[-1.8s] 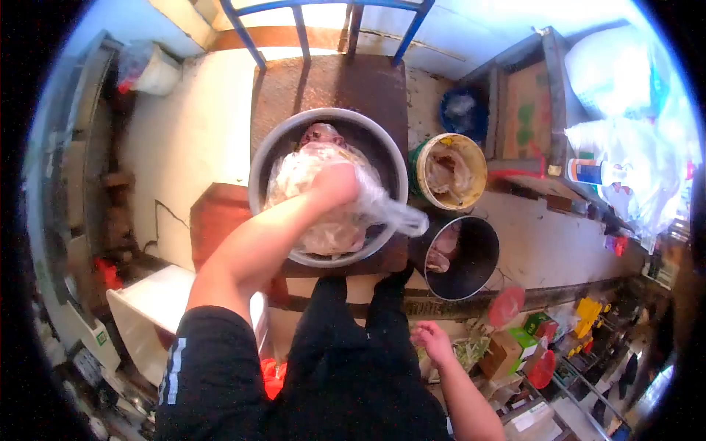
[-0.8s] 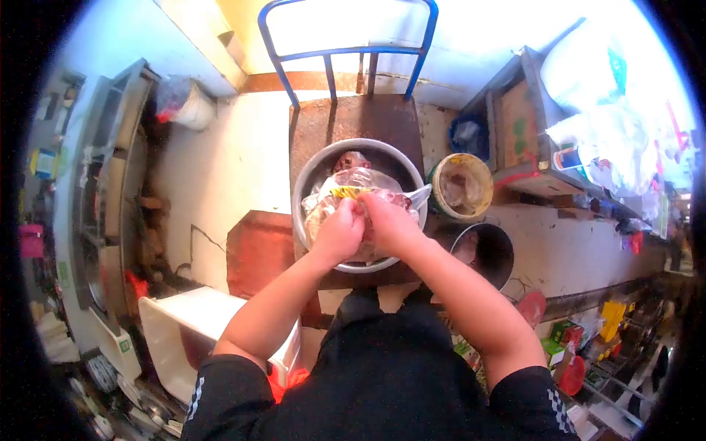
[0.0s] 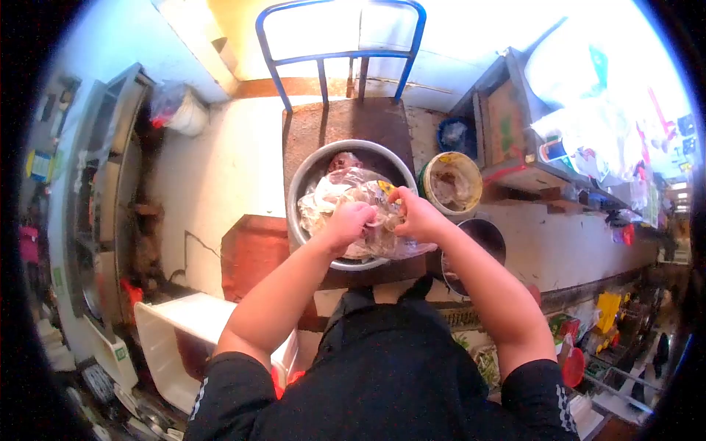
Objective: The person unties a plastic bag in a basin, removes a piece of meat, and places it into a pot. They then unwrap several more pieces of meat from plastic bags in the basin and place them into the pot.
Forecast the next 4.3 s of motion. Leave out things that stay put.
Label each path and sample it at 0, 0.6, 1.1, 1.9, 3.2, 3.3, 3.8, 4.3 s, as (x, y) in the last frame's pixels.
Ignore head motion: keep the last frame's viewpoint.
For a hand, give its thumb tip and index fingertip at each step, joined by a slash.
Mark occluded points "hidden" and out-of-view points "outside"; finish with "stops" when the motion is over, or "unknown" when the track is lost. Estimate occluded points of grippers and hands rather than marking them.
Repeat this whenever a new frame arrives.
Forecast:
clear plastic bag with yellow smiley: (381, 220) (386, 224) (369, 231) (390, 236) (391, 235) (391, 237) (391, 236) (388, 245)
large piece of raw red meat: (384, 235) (382, 242) (368, 248) (392, 253) (386, 253) (386, 253) (384, 254) (380, 257)
left hand: (376, 212)/(374, 220) (384, 207)/(384, 215) (361, 212)/(359, 220) (387, 200)/(389, 207) (406, 189)/(407, 197) (406, 189)/(407, 199) (410, 192)/(410, 199) (398, 190)/(396, 197)
right hand: (393, 231)/(392, 201) (401, 207)/(404, 200) (375, 228)/(379, 230) (405, 226)/(409, 230) (403, 221)/(407, 220) (403, 223)/(407, 221) (399, 218)/(405, 224) (399, 230)/(398, 240)

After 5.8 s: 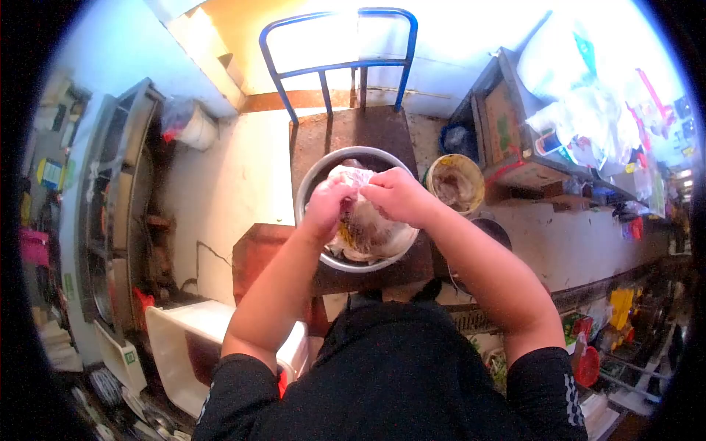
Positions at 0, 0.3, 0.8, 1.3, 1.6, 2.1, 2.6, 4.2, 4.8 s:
clear plastic bag with yellow smiley: (370, 226) (380, 227) (383, 230) (370, 229) (358, 235) (374, 208) (398, 202) (445, 204) (559, 261)
large piece of raw red meat: (375, 233) (377, 235) (373, 241) (360, 244) (349, 247) (374, 216) (392, 210) (441, 202) (559, 255)
left hand: (351, 192)/(353, 188) (370, 209)/(371, 197) (381, 212)/(381, 203) (375, 212)/(372, 206) (367, 215)/(365, 206) (342, 201)/(336, 201) (348, 191)/(356, 195) (517, 231)/(517, 233) (587, 308)/(580, 308)
right hand: (365, 191)/(372, 201) (373, 181)/(382, 197) (389, 182)/(400, 198) (395, 207)/(390, 194) (372, 219)/(371, 203) (389, 158)/(386, 172) (448, 156)/(438, 172) (411, 236)/(413, 211) (571, 265)/(568, 248)

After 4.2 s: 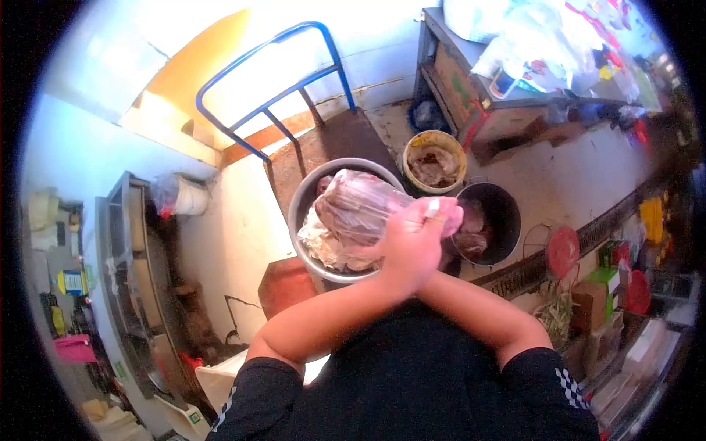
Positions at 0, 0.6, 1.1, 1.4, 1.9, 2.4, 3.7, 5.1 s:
clear plastic bag with yellow smiley: (364, 207) (473, 210) (499, 221) (496, 227) (480, 226) (484, 231) (482, 234) (453, 210)
large piece of raw red meat: (360, 207) (472, 203) (503, 213) (497, 219) (481, 220) (491, 230) (490, 235) (512, 238)
left hand: (449, 209)/(456, 208) (599, 252)/(591, 253) (607, 255)/(602, 255) (604, 207)/(602, 202) (592, 230)/(584, 219) (583, 197)/(583, 200) (580, 214)/(581, 217) (496, 164)/(487, 162)
right hand: (351, 247)/(349, 222) (562, 210)/(551, 193) (587, 214)/(583, 200) (593, 213)/(595, 202) (571, 207)/(561, 199) (570, 204)/(559, 197) (564, 210)/(559, 207) (595, 235)/(580, 216)

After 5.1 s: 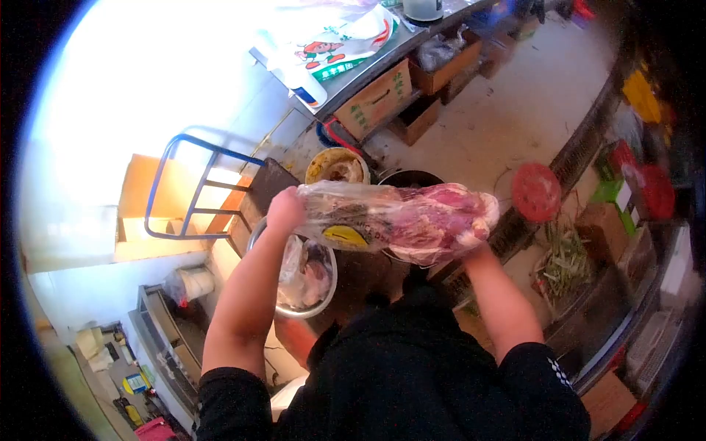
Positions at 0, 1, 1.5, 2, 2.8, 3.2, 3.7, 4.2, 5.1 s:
clear plastic bag with yellow smiley: (370, 218) (333, 182) stops
large piece of raw red meat: (438, 223) (445, 233) (410, 220) stops
knotted plastic bag with yellow smiley: hidden hidden hidden hidden (275, 279) (281, 280) (274, 282) (248, 296) (239, 298)
fatty chunk of raw meat: hidden hidden hidden hidden (281, 288) (281, 288) (282, 289) (254, 299) (242, 296)
large clear plastic bag with handles: (300, 272) (300, 272) (300, 272) (300, 272) (260, 265) (254, 272) (227, 284) stops
left hand: (305, 199)/(300, 200) (310, 235)/(303, 225) (292, 300)/(288, 296) (282, 307)/(281, 305) (271, 276)/(263, 273) (275, 280)/(272, 281) (267, 274)/(270, 276) (246, 287)/(248, 290) (237, 301)/(238, 298)
right hand: (473, 218)/(448, 194) (462, 205)/(441, 213) (417, 256)/(422, 258) (364, 269)/(369, 271) (263, 262)/(259, 248) (273, 268)/(270, 256) (274, 275)/(272, 266) (256, 289)/(260, 287) (232, 299)/(245, 301)

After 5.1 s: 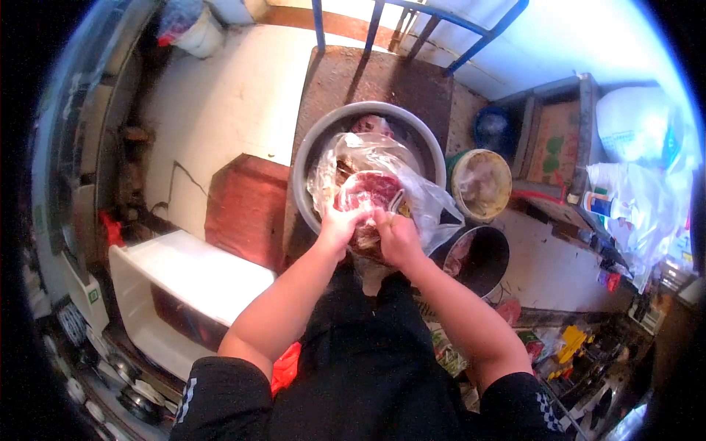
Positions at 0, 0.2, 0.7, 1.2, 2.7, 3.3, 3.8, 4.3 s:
knotted plastic bag with yellow smiley: (373, 209) (378, 212) (376, 213) (373, 213) (411, 234) (415, 243) (422, 236) (430, 246)
fatty chunk of raw meat: (370, 205) (372, 211) (371, 213) (367, 213) (408, 232) (415, 247) (421, 240) (429, 248)
left hand: (362, 206)/(350, 192) (354, 213)/(354, 202) (354, 230)/(349, 202) (344, 230)/(340, 204) (383, 236)/(373, 208) (412, 252)/(412, 235) (423, 240)/(422, 228) (428, 242)/(425, 237)
right hand: (378, 210)/(382, 227) (388, 207)/(387, 233) (396, 198)/(406, 197) (411, 211)/(411, 215) (435, 250)/(437, 256) (440, 255)/(439, 267) (454, 257)/(450, 272) (483, 225)/(483, 244)

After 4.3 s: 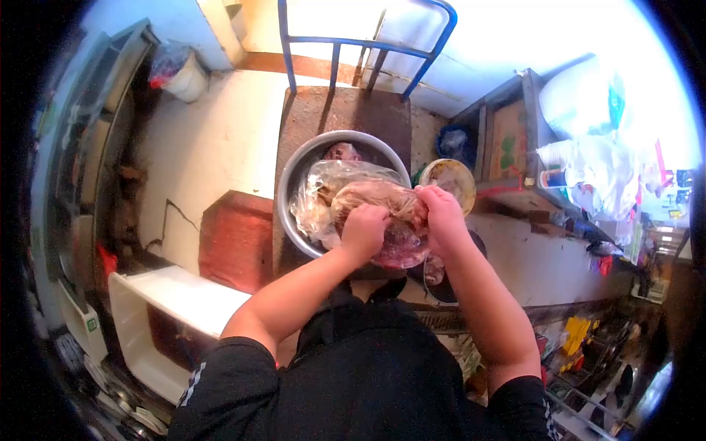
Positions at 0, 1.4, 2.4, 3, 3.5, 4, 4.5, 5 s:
knotted plastic bag with yellow smiley: (386, 217) (383, 214) (369, 186) (377, 199) (376, 196) (377, 197) (368, 215) (367, 210)
fatty chunk of raw meat: (386, 220) (386, 220) (359, 191) (373, 204) (377, 205) (372, 205) (365, 219) (364, 211)
left hand: (387, 221)/(384, 217) (374, 191)/(378, 194) (375, 183)/(375, 191) (385, 215)/(378, 197) (362, 210)/(363, 192) (367, 248)/(365, 228) (337, 254)/(335, 252) (351, 234)/(352, 233)
right hand: (420, 188)/(422, 201) (407, 186)/(414, 181) (376, 202)/(376, 196) (404, 190)/(402, 192) (392, 192)/(387, 193) (407, 187)/(400, 187) (423, 194)/(422, 197) (409, 199)/(405, 198)

